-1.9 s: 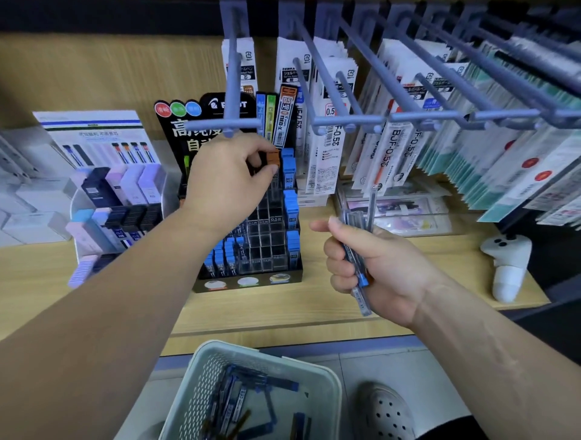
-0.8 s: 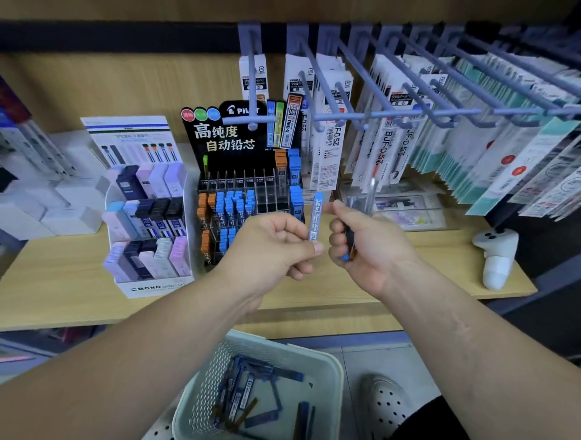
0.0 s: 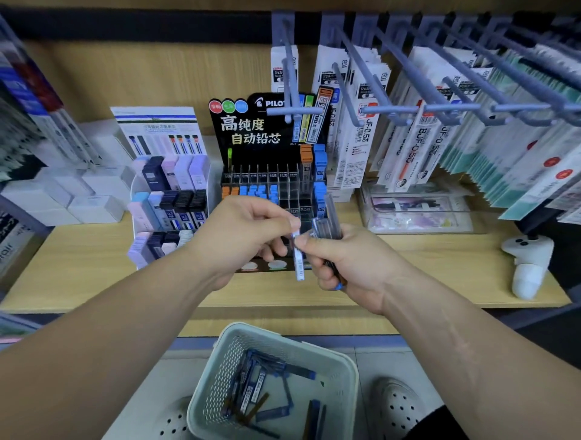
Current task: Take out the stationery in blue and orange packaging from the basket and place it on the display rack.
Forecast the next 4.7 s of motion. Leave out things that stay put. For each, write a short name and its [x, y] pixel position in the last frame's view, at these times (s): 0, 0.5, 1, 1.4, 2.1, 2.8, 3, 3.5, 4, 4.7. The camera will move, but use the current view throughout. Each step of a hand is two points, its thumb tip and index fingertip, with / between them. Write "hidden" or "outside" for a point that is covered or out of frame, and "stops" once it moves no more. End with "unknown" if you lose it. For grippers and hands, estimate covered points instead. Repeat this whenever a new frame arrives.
small bunch of pencil lead cases: [329, 238] [351, 224] [354, 226] [354, 229] [342, 227] [370, 206] [372, 204] [358, 208] [361, 207] [357, 211]
blue-capped lead case: [298, 255] [264, 221] [267, 236] [271, 239] hidden hidden hidden hidden hidden hidden
blue-capped lead case: hidden hidden hidden hidden [331, 234] [317, 205] [322, 224] [294, 232] [270, 228] [270, 239]
left hand: [295, 225]/[295, 229] [257, 202]/[255, 200] [275, 220]/[275, 224] [274, 217]/[271, 222] [316, 210]/[323, 215] [297, 204]/[292, 199] [305, 239]/[330, 191] [300, 217]/[299, 207] [272, 217]/[266, 216] [273, 229]/[273, 234]
right hand: [293, 241]/[304, 245] [317, 221]/[315, 225] [321, 222]/[317, 225] [323, 220]/[311, 223] [316, 219]/[308, 220] [336, 201]/[331, 204] [334, 202]/[329, 208] [323, 218]/[321, 219] [327, 219]/[320, 219] [323, 224]/[315, 222]

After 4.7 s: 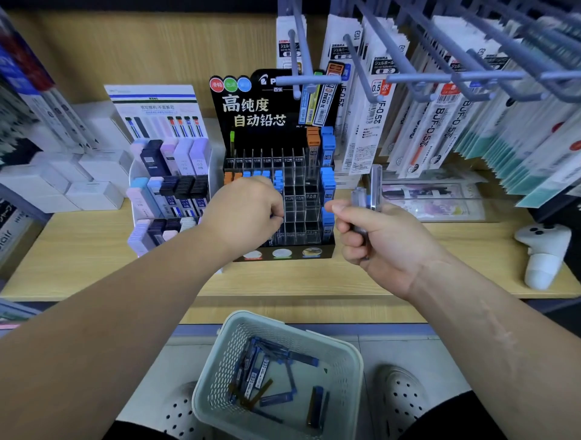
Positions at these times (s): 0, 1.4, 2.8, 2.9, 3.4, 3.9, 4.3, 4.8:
small bunch of pencil lead cases: [367, 198] [379, 187] [403, 188] [404, 188] [378, 207] [353, 216] [327, 221] [323, 232]
orange-capped lead case: hidden [330, 215] [314, 154] [313, 155] hidden hidden hidden hidden
blue-capped lead case: hidden hidden hidden hidden hidden [315, 215] [280, 264] [285, 282]
left hand: [278, 216]/[278, 222] [329, 224]/[329, 198] [314, 139]/[320, 123] [314, 147]/[315, 133] [329, 146]/[331, 148] [300, 191]/[304, 200] [275, 258]/[264, 272] [284, 275]/[312, 243]
right hand: [331, 212]/[322, 209] [343, 201]/[344, 189] [370, 200]/[367, 202] [371, 199]/[367, 201] [351, 217]/[331, 202] [321, 225]/[304, 231] [298, 246]/[286, 236] [299, 252]/[292, 252]

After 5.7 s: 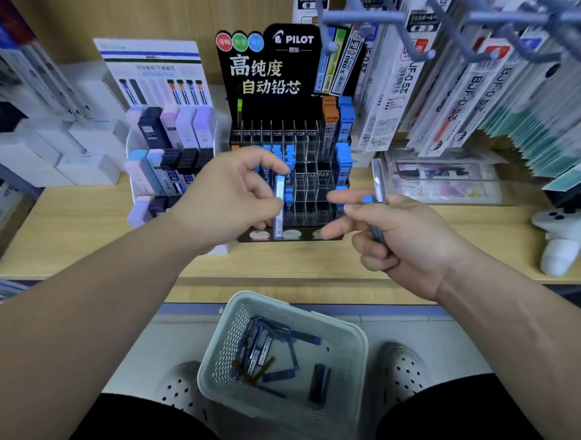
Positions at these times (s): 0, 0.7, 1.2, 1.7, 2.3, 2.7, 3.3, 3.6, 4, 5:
small bunch of pencil lead cases: [376, 201] [383, 205] [386, 205] [366, 213] hidden hidden hidden hidden hidden hidden
blue-capped lead case: [279, 207] [290, 202] [288, 211] hidden hidden hidden hidden hidden hidden hidden
blue-capped lead case: [374, 220] [380, 223] [383, 224] [357, 233] [319, 190] [292, 209] [293, 201] [288, 214] [291, 210] hidden
orange-capped lead case: hidden hidden hidden hidden [372, 185] [374, 189] [378, 188] [380, 186] [380, 185] [336, 186]
left hand: [280, 204]/[286, 177] [291, 187]/[294, 184] [288, 205]/[293, 204] [347, 203]/[346, 208] [298, 170]/[307, 167] [286, 176]/[290, 174] [285, 180]/[288, 179] [283, 199]/[288, 200] [289, 198]/[292, 198] [315, 194]/[323, 191]
right hand: [346, 209]/[330, 197] [352, 214]/[336, 209] [355, 218]/[339, 213] [334, 241]/[323, 231] [330, 204]/[310, 214] [337, 203]/[326, 212] [344, 202]/[336, 209] [346, 201]/[336, 208] [350, 184]/[336, 207] [351, 176]/[347, 171]

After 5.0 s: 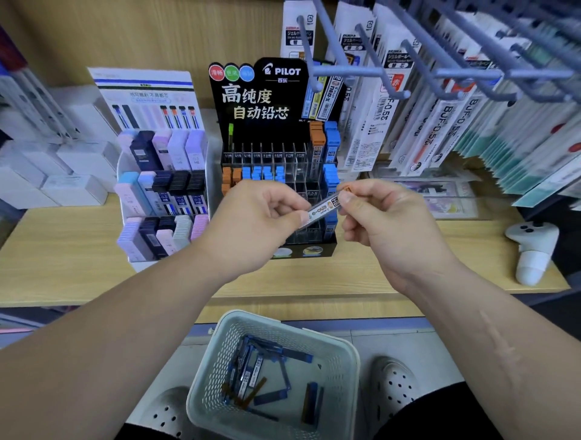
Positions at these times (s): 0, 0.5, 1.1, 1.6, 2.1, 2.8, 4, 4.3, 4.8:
orange-capped lead case: [325, 207] [324, 159] [315, 173] [311, 178] [309, 188] hidden hidden hidden hidden
bunch of blue and orange lead cases: hidden hidden hidden hidden hidden [310, 390] [272, 378] [266, 384] [249, 381]
left hand: [306, 214]/[312, 211] [285, 231]/[255, 170] [284, 231]/[280, 168] [283, 224]/[280, 165] [206, 305]/[199, 299] [201, 363]/[204, 371] [202, 365]/[199, 377] stops
right hand: [339, 197]/[335, 192] [333, 146]/[328, 137] [319, 161]/[314, 150] [320, 154]/[321, 155] [305, 352]/[308, 360] [303, 395]/[304, 393] [251, 377]/[274, 380] [256, 379]/[267, 385] [248, 377]/[254, 385]

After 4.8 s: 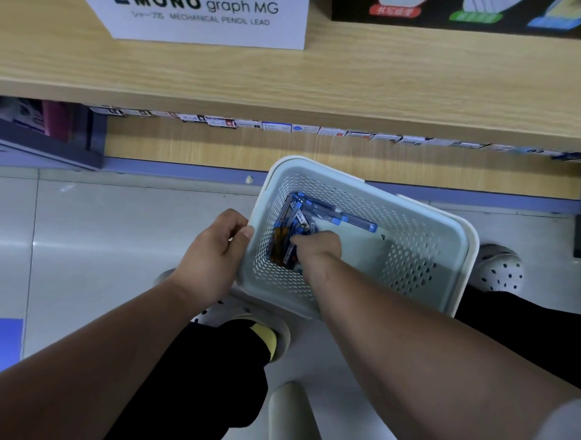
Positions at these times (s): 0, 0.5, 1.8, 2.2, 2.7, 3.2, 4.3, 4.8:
pale green plastic basket: [357, 245] [358, 245] [362, 247] [361, 246] [360, 247] [362, 248] [344, 239] [344, 239]
bunch of blue and orange lead cases: [298, 243] [291, 240] [286, 236] [285, 237] [284, 239] [286, 241] [418, 317] hidden
amber-orange lead case: hidden hidden hidden hidden hidden [289, 205] [362, 229] [390, 91]
left hand: [248, 226]/[246, 238] [248, 226]/[245, 237] [248, 225]/[247, 237] [249, 226]/[247, 238] [249, 226]/[248, 238] [253, 228]/[251, 239] [379, 204]/[386, 207] unknown
right hand: [296, 238]/[305, 248] [269, 230]/[292, 243] [275, 230]/[284, 237] [269, 233]/[275, 237] [268, 235]/[269, 235] [267, 243]/[269, 238] [385, 321]/[389, 311] unknown

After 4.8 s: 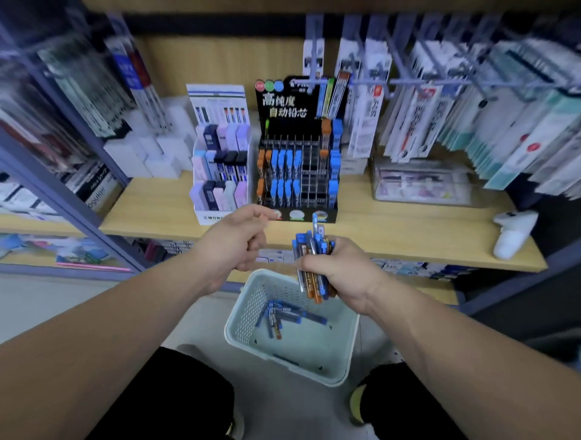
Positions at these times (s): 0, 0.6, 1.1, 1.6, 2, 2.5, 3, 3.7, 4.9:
bunch of blue and orange lead cases: [313, 263] [310, 207] [305, 193] [312, 195] [317, 196] [315, 195] [318, 193] [315, 191] [335, 192]
amber-orange lead case: [258, 234] [239, 161] [246, 137] [262, 152] [267, 160] [266, 164] [265, 164] hidden hidden
blue-capped lead case: [299, 266] [294, 208] [292, 194] [299, 196] [304, 197] [302, 196] [305, 194] [302, 192] [297, 150]
left hand: [261, 222]/[275, 219] [239, 138]/[241, 141] [239, 130]/[236, 124] [260, 147]/[261, 141] [264, 154]/[267, 151] [269, 166]/[268, 153] [262, 164]/[262, 157] [305, 175]/[306, 174] [291, 139]/[294, 130]
right hand: [294, 266]/[301, 259] [290, 206]/[293, 202] [288, 192]/[295, 186] [296, 196]/[304, 189] [300, 196]/[306, 188] [297, 196]/[301, 186] [301, 193]/[308, 186] [295, 188]/[297, 184] [317, 187]/[323, 183]

